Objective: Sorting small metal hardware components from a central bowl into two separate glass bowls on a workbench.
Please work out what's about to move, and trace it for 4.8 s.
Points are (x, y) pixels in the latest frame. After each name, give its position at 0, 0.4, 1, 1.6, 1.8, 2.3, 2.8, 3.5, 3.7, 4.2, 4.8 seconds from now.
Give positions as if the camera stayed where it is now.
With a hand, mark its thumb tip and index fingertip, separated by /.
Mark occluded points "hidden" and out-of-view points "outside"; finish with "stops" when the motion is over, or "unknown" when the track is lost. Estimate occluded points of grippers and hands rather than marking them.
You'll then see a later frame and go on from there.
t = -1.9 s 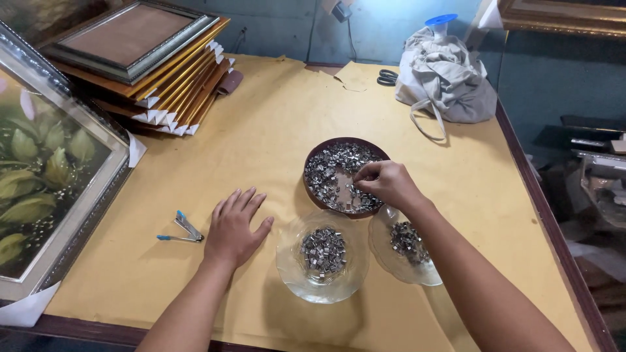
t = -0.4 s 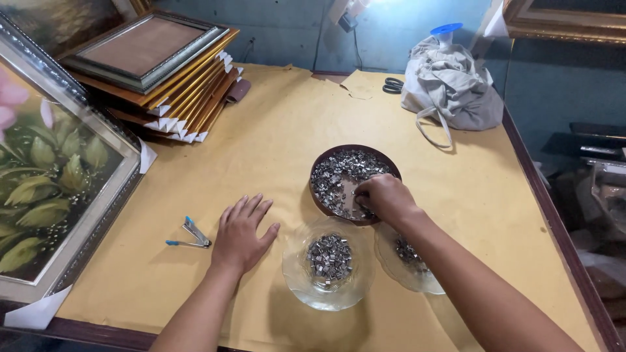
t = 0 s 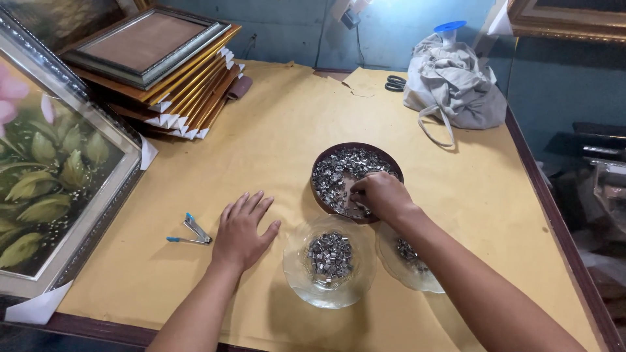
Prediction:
small metal piece: (352, 195) (338, 197) hidden hidden hidden hidden hidden hidden hidden hidden hidden
small metal piece: hidden hidden hidden hidden hidden (351, 191) (336, 206) hidden hidden hidden hidden
right hand: (355, 197)/(353, 192) (342, 197)/(342, 192) (344, 203)/(343, 198) (359, 192)/(361, 186) (353, 204)/(348, 202) (354, 191)/(353, 190) (341, 207)/(338, 206) (355, 196)/(354, 193) (353, 196)/(350, 189) (349, 202)/(349, 197) (343, 198)/(346, 196)

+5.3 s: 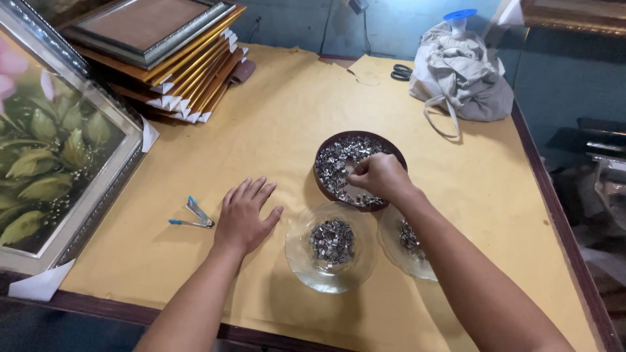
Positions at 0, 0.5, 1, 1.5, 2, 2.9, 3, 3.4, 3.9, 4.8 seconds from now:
small metal piece: (347, 178) (339, 189) hidden hidden hidden hidden hidden hidden hidden hidden
right hand: (347, 181)/(352, 179) (343, 190)/(339, 195) (370, 171)/(368, 156) (387, 160)/(382, 154) (373, 180)/(375, 176) (376, 162)/(374, 160) (371, 170)/(367, 167) (365, 178)/(367, 175) (363, 179)/(361, 176) (436, 162)/(433, 163)

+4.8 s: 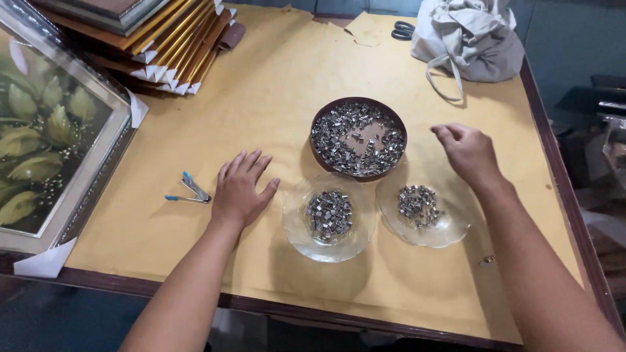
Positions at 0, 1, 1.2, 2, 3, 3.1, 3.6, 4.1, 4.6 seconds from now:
small metal piece: hidden hidden hidden hidden hidden hidden (371, 133) (341, 182) hidden
left hand: (277, 182)/(270, 159) (365, 138)/(362, 136) (378, 145)/(378, 141) (369, 142)/(371, 141) (374, 142)/(379, 147) (372, 145)/(376, 147) (368, 139)/(370, 136) (321, 183)/(344, 185) (372, 159)/(378, 157)
right hand: (437, 127)/(434, 128) (472, 147)/(478, 136) (474, 148)/(480, 135) (475, 147)/(481, 135) (475, 147)/(482, 135) (476, 147)/(482, 135) (473, 147)/(480, 135) (468, 151)/(476, 137) (468, 149)/(477, 135)

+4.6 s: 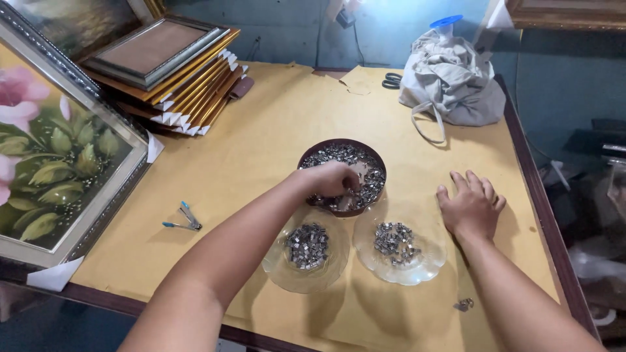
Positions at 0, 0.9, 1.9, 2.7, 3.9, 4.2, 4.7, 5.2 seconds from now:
small metal piece: hidden (345, 173) (327, 204) hidden hidden hidden hidden hidden
small metal piece: hidden hidden hidden hidden hidden hidden (346, 189) (316, 210)
left hand: (348, 195)/(355, 193) (340, 177)/(346, 175) (325, 204)/(318, 204) (339, 192)/(340, 190) (343, 205)/(344, 203) (341, 201)/(344, 199) (347, 193)/(348, 190) (312, 212)/(317, 211)

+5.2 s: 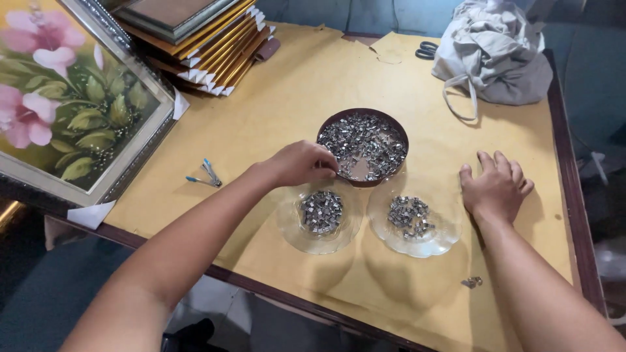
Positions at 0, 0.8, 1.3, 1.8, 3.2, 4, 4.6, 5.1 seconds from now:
small metal piece: hidden hidden (362, 161) (389, 166) hidden hidden hidden hidden
small metal piece: hidden hidden hidden hidden hidden (369, 160) (323, 168) hidden
left hand: (331, 174)/(336, 174) (353, 152)/(355, 146) (356, 163)/(356, 164) (389, 165)/(390, 165) (362, 164)/(364, 163) (368, 160)/(372, 162) (315, 166)/(324, 170) (349, 170)/(352, 170)

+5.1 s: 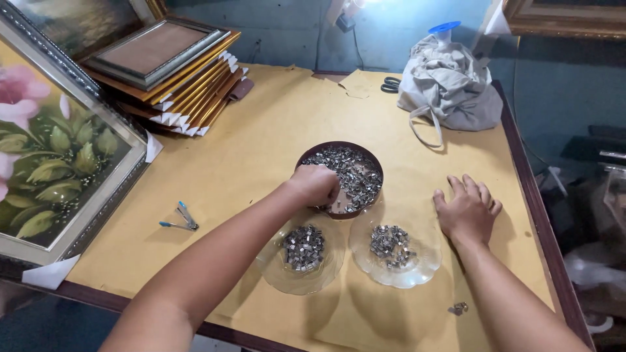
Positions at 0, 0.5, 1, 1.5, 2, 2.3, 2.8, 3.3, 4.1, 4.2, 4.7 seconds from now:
small metal piece: hidden hidden hidden hidden (334, 193) (321, 208) (304, 216) hidden hidden hidden hidden
left hand: (328, 201)/(331, 201) (334, 197)/(334, 199) (327, 194)/(328, 194) (325, 198)/(326, 198) (331, 198)/(329, 195) (319, 209)/(318, 203) (297, 218)/(305, 216) (335, 202)/(340, 199) (324, 196)/(329, 199) (322, 200)/(327, 199) (329, 193)/(330, 189)

